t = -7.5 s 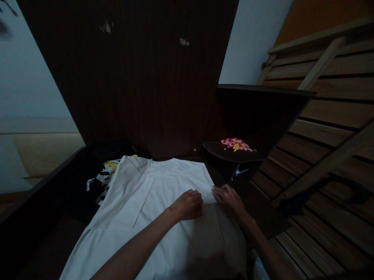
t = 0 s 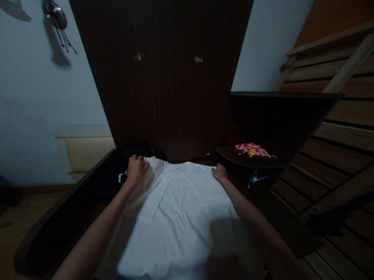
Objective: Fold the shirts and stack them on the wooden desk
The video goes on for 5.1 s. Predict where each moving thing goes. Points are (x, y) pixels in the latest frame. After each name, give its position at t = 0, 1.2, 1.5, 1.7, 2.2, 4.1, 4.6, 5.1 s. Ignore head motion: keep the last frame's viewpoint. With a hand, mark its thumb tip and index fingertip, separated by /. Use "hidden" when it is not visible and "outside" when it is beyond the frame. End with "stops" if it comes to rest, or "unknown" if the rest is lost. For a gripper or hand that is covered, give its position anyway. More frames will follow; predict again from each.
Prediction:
white shirt: (178, 218) (185, 226) (185, 226) (186, 227) (187, 228) (178, 233) (180, 234) (174, 232)
left hand: (146, 162)/(143, 158) (181, 172)/(181, 172) (181, 175)/(181, 173) (182, 175)/(182, 173) (182, 175)/(182, 166) (188, 223)/(183, 218) (175, 226)/(174, 224) (161, 225)/(151, 210)
right hand: (213, 169)/(215, 167) (183, 172)/(184, 174) (181, 176)/(182, 175) (182, 175)/(183, 176) (181, 168)/(182, 172) (181, 163)/(177, 164) stops

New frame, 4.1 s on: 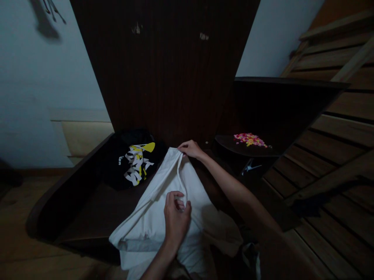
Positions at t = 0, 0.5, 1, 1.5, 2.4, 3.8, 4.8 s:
white shirt: (175, 210) (177, 211) (171, 209) (168, 205) (152, 175) (160, 181) (163, 184)
left hand: (185, 202)/(180, 197) (172, 204)/(171, 203) (160, 203)/(151, 190) (153, 196)/(156, 193) (148, 142)/(149, 145) (161, 156)/(163, 158) (161, 162)/(163, 163)
right hand: (180, 150)/(176, 150) (179, 149)/(176, 150) (180, 150)/(176, 150) (182, 144)/(180, 145) (204, 124)/(205, 120) (195, 148)/(195, 148) (199, 170)/(205, 164)

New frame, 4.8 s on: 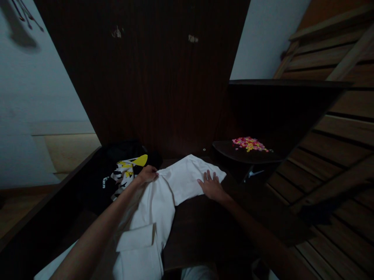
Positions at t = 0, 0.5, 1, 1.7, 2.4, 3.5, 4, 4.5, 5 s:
white shirt: (159, 201) (164, 203) (155, 214) (150, 223) (146, 221) (147, 219) (147, 218) (157, 200) (159, 198)
left hand: (156, 175)/(158, 176) (159, 173)/(161, 171) (156, 240)/(157, 230) (97, 252)/(100, 258) (74, 268)/(72, 250) unknown
right hand: (198, 181)/(204, 174) (202, 174)/(206, 167) (203, 174)/(207, 167) (198, 175)/(198, 168) unknown

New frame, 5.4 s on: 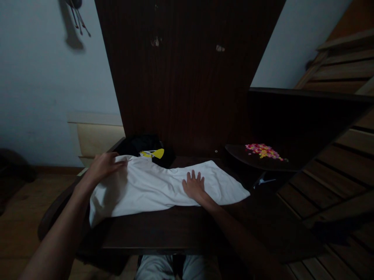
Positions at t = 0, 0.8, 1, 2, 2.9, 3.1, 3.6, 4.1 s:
white shirt: (165, 189) (166, 190) (166, 191) (168, 190) (167, 190) (175, 186) (182, 185) (167, 189)
left hand: (127, 160)/(119, 162) (124, 177)/(130, 174) (114, 179)/(120, 175) (111, 175)/(106, 179) (131, 172)/(129, 166) (141, 174)/(130, 165) (141, 175)/(135, 170) (110, 172)/(108, 169)
right hand: (184, 181)/(188, 174) (165, 173)/(162, 173) (171, 170)/(168, 172) (172, 169)/(167, 170) (165, 172)/(160, 167) (146, 179)/(144, 171) (136, 179)/(136, 175) (162, 171)/(160, 167)

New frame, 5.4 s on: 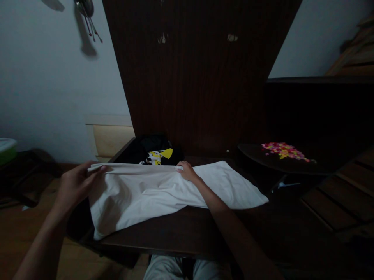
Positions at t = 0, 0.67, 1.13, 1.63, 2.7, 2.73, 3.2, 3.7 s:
white shirt: (174, 189) (177, 185) (180, 176) (183, 176) (183, 176) (183, 176) (183, 176) (181, 177)
left hand: (106, 170)/(102, 170) (110, 167)/(108, 168) (125, 136)/(124, 139) (130, 157)/(122, 163) (123, 195)/(109, 195) (123, 197)/(111, 197) (119, 193)/(118, 197) (97, 196)/(101, 196)
right hand: (178, 170)/(177, 169) (183, 163)/(183, 165) (186, 156)/(188, 159) (199, 162)/(198, 162) (203, 176)/(200, 171) stops

